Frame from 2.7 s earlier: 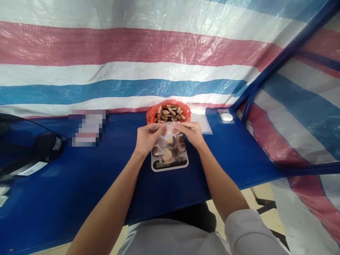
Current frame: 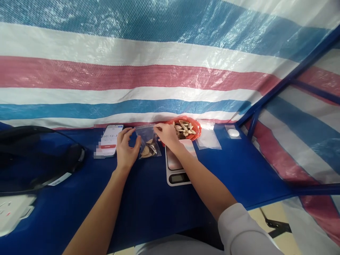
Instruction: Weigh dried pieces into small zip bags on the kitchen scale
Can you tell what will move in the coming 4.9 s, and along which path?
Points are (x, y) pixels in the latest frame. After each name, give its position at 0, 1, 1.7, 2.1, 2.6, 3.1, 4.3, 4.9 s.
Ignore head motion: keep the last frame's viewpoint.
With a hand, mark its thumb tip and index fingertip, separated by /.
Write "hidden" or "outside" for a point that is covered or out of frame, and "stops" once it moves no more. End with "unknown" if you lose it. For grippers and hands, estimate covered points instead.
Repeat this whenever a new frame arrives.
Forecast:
small clear zip bag of dried pieces: (148, 142) (149, 137) (144, 135) stops
left hand: (140, 136)/(137, 129) (146, 141)/(146, 135) (154, 146)/(156, 142) (163, 157)/(164, 151) (161, 159)/(162, 149) (163, 159)/(162, 149) stops
right hand: (155, 127)/(152, 127) (151, 144)/(149, 137) (174, 147)/(170, 142) (203, 150)/(199, 144) (202, 154)/(198, 147) (202, 155)/(198, 147) (203, 141)/(200, 139) (209, 139)/(206, 138)

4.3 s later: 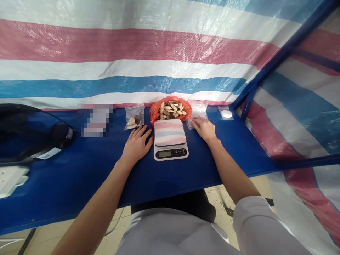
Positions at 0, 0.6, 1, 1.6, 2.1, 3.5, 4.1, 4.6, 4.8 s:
small clear zip bag: (197, 117) (196, 117) (198, 116) (173, 124) (172, 122) (164, 118) (165, 123) (162, 127) (161, 127)
left hand: (152, 137)/(152, 130) (151, 137)/(151, 130) (152, 131)/(155, 129) (173, 112)/(178, 111) (169, 116)/(172, 112) (159, 108)/(158, 109) (158, 103)/(152, 112) (163, 107)/(161, 114) (165, 107)/(163, 115)
right hand: (193, 122)/(191, 120) (197, 120)/(196, 119) (202, 122)/(200, 122) (184, 113)/(181, 114) (187, 108)/(184, 110) (169, 104)/(166, 100) (169, 106)/(166, 108) (165, 112)/(164, 113) (165, 109)/(164, 112)

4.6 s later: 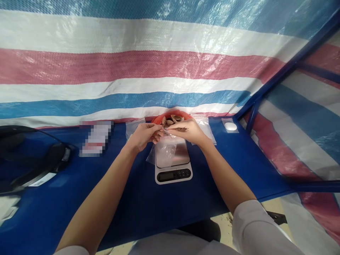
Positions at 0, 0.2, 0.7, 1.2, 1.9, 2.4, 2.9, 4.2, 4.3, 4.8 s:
small clear zip bag: (165, 147) (164, 147) (161, 144) (166, 140) (167, 136) (167, 135) (168, 135) (156, 130) stops
left hand: (166, 126)/(164, 132) (168, 126)/(165, 133) (165, 129)/(161, 136) (172, 131)/(168, 118) (175, 136)/(169, 118) (176, 139)/(170, 118) (177, 140)/(171, 119) (166, 127)/(161, 117) stops
right hand: (168, 131)/(166, 131) (168, 129)/(167, 131) (171, 131)/(173, 134) (174, 128)/(177, 132) (177, 125)/(177, 128) (171, 132)/(171, 136) (171, 132)/(171, 136) (173, 120)/(173, 116) stops

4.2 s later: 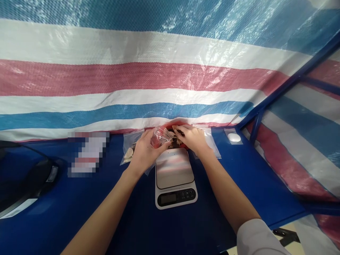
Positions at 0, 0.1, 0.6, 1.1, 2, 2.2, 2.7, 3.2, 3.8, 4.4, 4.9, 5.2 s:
small clear zip bag: (158, 145) (158, 145) (159, 145) (160, 145) (165, 150) (165, 150) (165, 152) (155, 147) stops
pinch of dried slices: hidden hidden (177, 134) (178, 133) (171, 143) (170, 144) (161, 153) (152, 161) stops
left hand: (169, 142)/(163, 130) (169, 142)/(163, 130) (170, 142)/(164, 130) (171, 144)/(167, 131) (179, 153)/(176, 134) (178, 154)/(176, 135) (178, 152)/(175, 135) (168, 143)/(163, 132) (166, 143)/(162, 132) (167, 143)/(164, 132) stops
right hand: (176, 131)/(175, 127) (176, 133)/(175, 127) (176, 132)/(174, 127) (177, 131)/(174, 129) (173, 145)/(168, 142) (171, 145)/(167, 146) (174, 144)/(168, 142) (182, 136)/(176, 133) (174, 134)/(173, 130) (175, 135)/(174, 132) (172, 140)/(169, 137) (170, 140)/(169, 139)

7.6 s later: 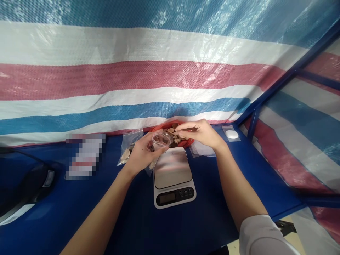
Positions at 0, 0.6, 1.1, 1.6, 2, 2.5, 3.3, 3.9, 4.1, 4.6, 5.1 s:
small clear zip bag: (158, 147) (157, 146) (156, 146) (153, 146) (152, 146) (154, 147) (160, 150) (162, 151) (166, 151) (174, 158) (175, 158)
pinch of dried slices: hidden hidden hidden hidden (174, 140) (174, 140) (164, 144) hidden hidden hidden hidden
left hand: (169, 147)/(166, 136) (168, 146)/(164, 136) (168, 146)/(164, 133) (164, 144)/(159, 129) (163, 144)/(160, 132) (165, 145)/(161, 132) (172, 151)/(171, 139) (175, 152)/(172, 134) (177, 153)/(174, 132) (171, 165)/(168, 145) (169, 169)/(166, 151)
right hand: (179, 134)/(174, 132) (182, 136)/(179, 135) (181, 135)/(177, 133) (174, 134)/(170, 132) (173, 142)/(175, 139) (176, 136)/(172, 138) (167, 140)/(159, 143) (168, 146)/(163, 144) (170, 149)/(167, 150) (188, 158)/(185, 153) (191, 158)/(188, 154)

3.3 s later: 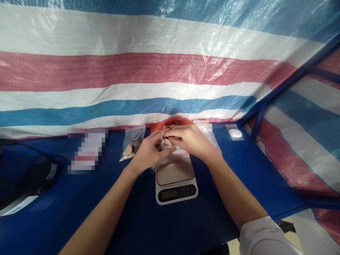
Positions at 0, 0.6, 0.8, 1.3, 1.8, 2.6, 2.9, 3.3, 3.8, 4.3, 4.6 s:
small clear zip bag: (163, 147) (165, 147) (169, 148) (177, 155) (178, 155) (175, 153) stops
left hand: (175, 148)/(174, 136) (178, 149)/(175, 131) (180, 150)/(177, 128) (174, 162)/(170, 142) (172, 166)/(168, 147) (151, 170)/(150, 156) stops
right hand: (171, 136)/(162, 139) (171, 143)/(166, 140) (174, 146)/(170, 147) (191, 155)/(188, 151) (194, 155)/(191, 151) (203, 162)/(200, 152) stops

